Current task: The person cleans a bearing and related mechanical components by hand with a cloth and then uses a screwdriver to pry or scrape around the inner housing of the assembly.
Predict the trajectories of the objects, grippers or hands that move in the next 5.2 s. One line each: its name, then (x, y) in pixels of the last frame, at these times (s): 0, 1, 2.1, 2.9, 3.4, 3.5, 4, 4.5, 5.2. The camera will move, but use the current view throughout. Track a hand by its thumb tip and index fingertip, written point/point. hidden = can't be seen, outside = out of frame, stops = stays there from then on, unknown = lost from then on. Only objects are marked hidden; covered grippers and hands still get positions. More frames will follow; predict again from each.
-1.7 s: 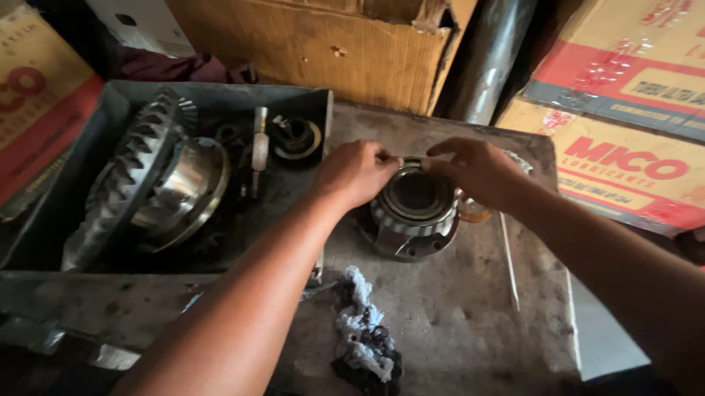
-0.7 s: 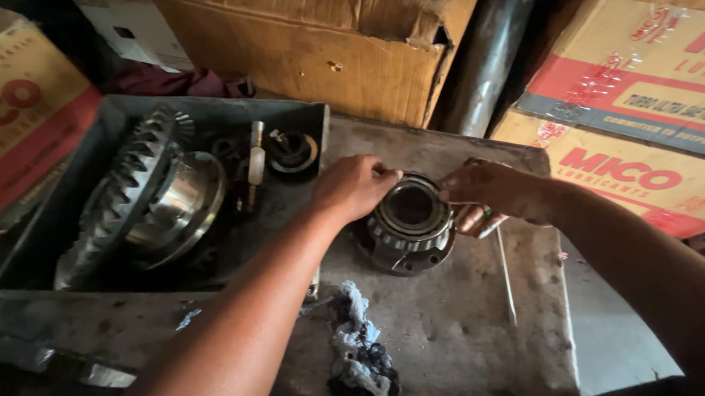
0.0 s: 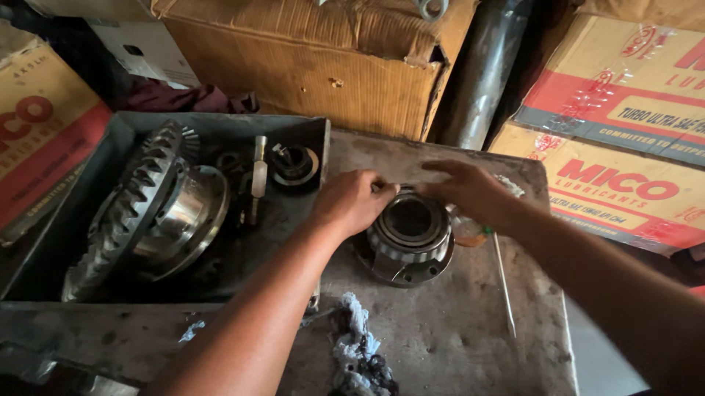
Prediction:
metal hub with tapered roller bearing: (409, 233) (410, 234) (410, 236) (405, 220) stops
left hand: (397, 189)/(384, 188) (395, 189)/(381, 188) (397, 192)/(383, 190) (392, 182)/(379, 175) (394, 187)/(383, 177) (394, 185)/(381, 176) (385, 178)/(374, 180) (382, 178)/(374, 179) (384, 180)/(372, 166)
right hand: (424, 191)/(422, 169) (435, 191)/(433, 203) (428, 203)/(444, 220) (421, 192)/(431, 189) (432, 180)/(433, 192) (433, 183)/(435, 195) (434, 175)/(433, 194) (435, 177)/(434, 191) (448, 179)/(441, 176)

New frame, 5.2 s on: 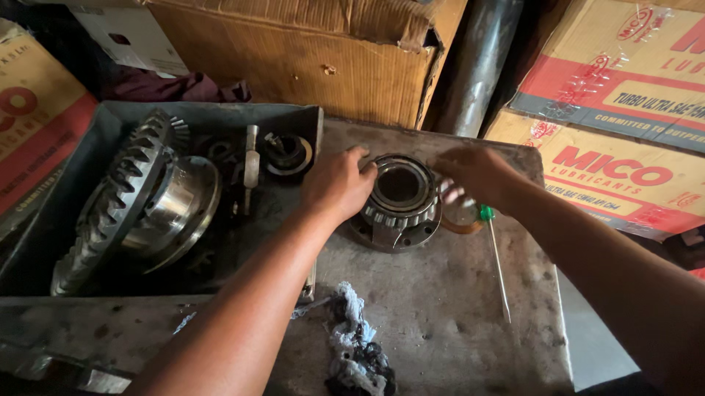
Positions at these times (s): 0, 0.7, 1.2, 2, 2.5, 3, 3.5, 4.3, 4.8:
green-handled screwdriver: (495, 246) (495, 246) (495, 246) (495, 246) (491, 240) (462, 202) (464, 189) (471, 101) (464, 132)
small greyish-white rag: (504, 177) (504, 177) (504, 177) (504, 177) (479, 178) (457, 129) (454, 194) (455, 203) (455, 203)
left hand: (376, 164)/(364, 151) (377, 164)/(372, 156) (377, 164)/(370, 159) (371, 165)/(369, 156) (373, 162)/(370, 155) (374, 162)/(372, 154) (372, 163)/(370, 155) (423, 153)/(421, 151) (384, 177)/(379, 146)
right hand: (441, 162)/(434, 161) (430, 180)/(429, 187) (425, 178)/(428, 183) (422, 164)/(416, 164) (479, 188)/(500, 174) (465, 144)/(456, 137) (452, 201)/(462, 134) (463, 63)/(448, 94) (425, 150)/(415, 157)

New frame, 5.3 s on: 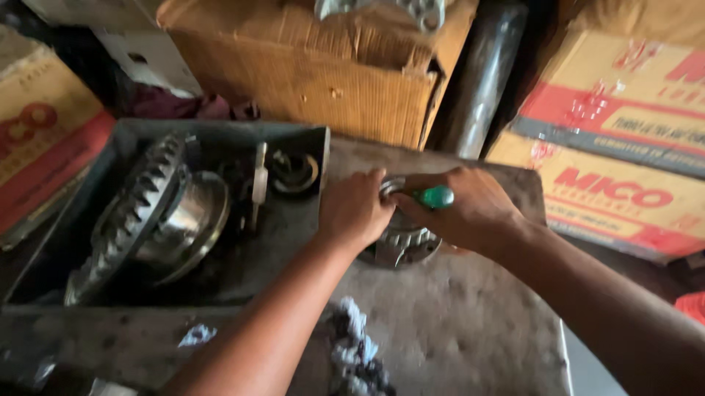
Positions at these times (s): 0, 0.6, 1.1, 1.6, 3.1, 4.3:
green-handled screwdriver: (419, 197) (432, 192) (455, 167) (439, 171) (428, 145) (424, 149)
left hand: (392, 199)/(378, 179) (392, 200)/(383, 172) (384, 185)/(378, 180) (390, 194)/(377, 183) (408, 198)/(404, 197) (387, 201)/(368, 189)
right hand: (398, 205)/(397, 192) (404, 198)/(421, 206) (426, 158)/(426, 184) (413, 151)/(414, 178) (425, 124)/(433, 142) (420, 124)/(417, 107)

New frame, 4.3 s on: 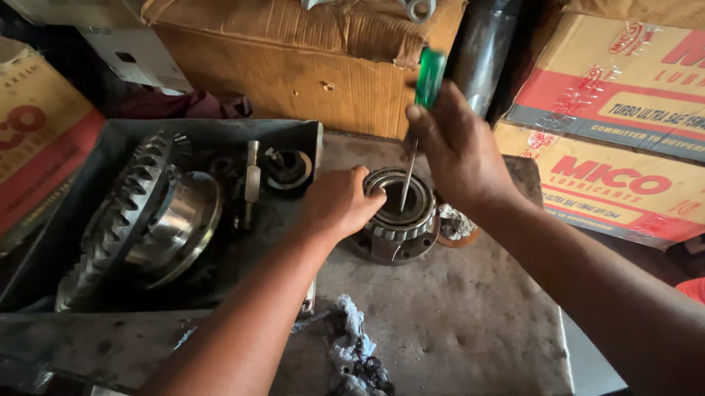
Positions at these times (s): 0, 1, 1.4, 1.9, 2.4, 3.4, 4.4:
green-handled screwdriver: (416, 137) (428, 150) (422, 155) (425, 142) (418, 154) (415, 157) (417, 145)
right hand: (413, 112)/(410, 95) (430, 119)/(427, 137) (409, 134)/(418, 152) (423, 112)/(425, 134) (405, 134)/(412, 157) (407, 137)/(403, 150) (421, 127)/(410, 128)

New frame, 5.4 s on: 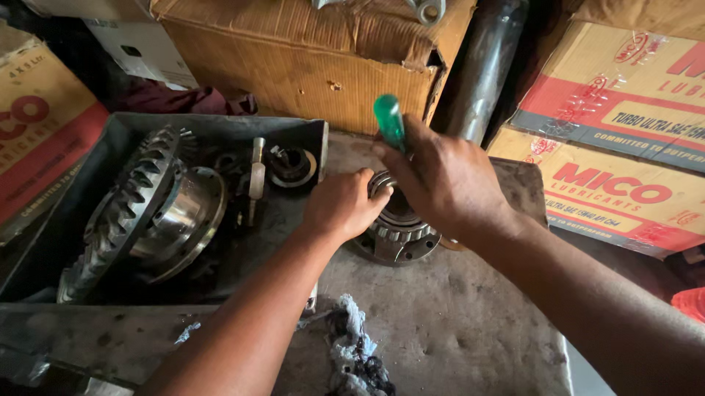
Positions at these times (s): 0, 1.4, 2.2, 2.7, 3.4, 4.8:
green-handled screwdriver: (397, 152) (406, 159) (424, 146) (433, 154) (452, 146) (434, 151)
right hand: (387, 157)/(406, 150) (392, 156)/(409, 155) (409, 128)/(421, 144) (429, 123)/(420, 137) (457, 108)/(445, 131) (442, 127)/(430, 129)

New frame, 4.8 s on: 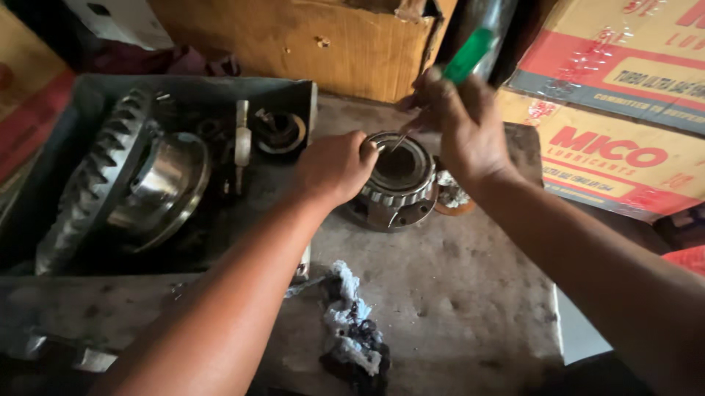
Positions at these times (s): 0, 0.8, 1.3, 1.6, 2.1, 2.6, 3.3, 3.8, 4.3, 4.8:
green-handled screwdriver: (430, 105) (421, 107) (420, 112) (425, 112) (432, 104) (413, 118) (404, 120) (395, 114) (381, 129) (388, 112)
metal hub with tapered roller bearing: (397, 180) (396, 181) (397, 182) (396, 181) (397, 180) (396, 179) (393, 182) (393, 188) stops
right hand: (438, 77)/(426, 80) (408, 85)/(418, 103) (411, 100)/(414, 110) (421, 82)/(409, 105) (441, 63)/(422, 77) (398, 107)/(394, 124) (383, 112)/(406, 125) (371, 109)/(401, 107) (356, 127)/(376, 116) (366, 115)/(392, 110)

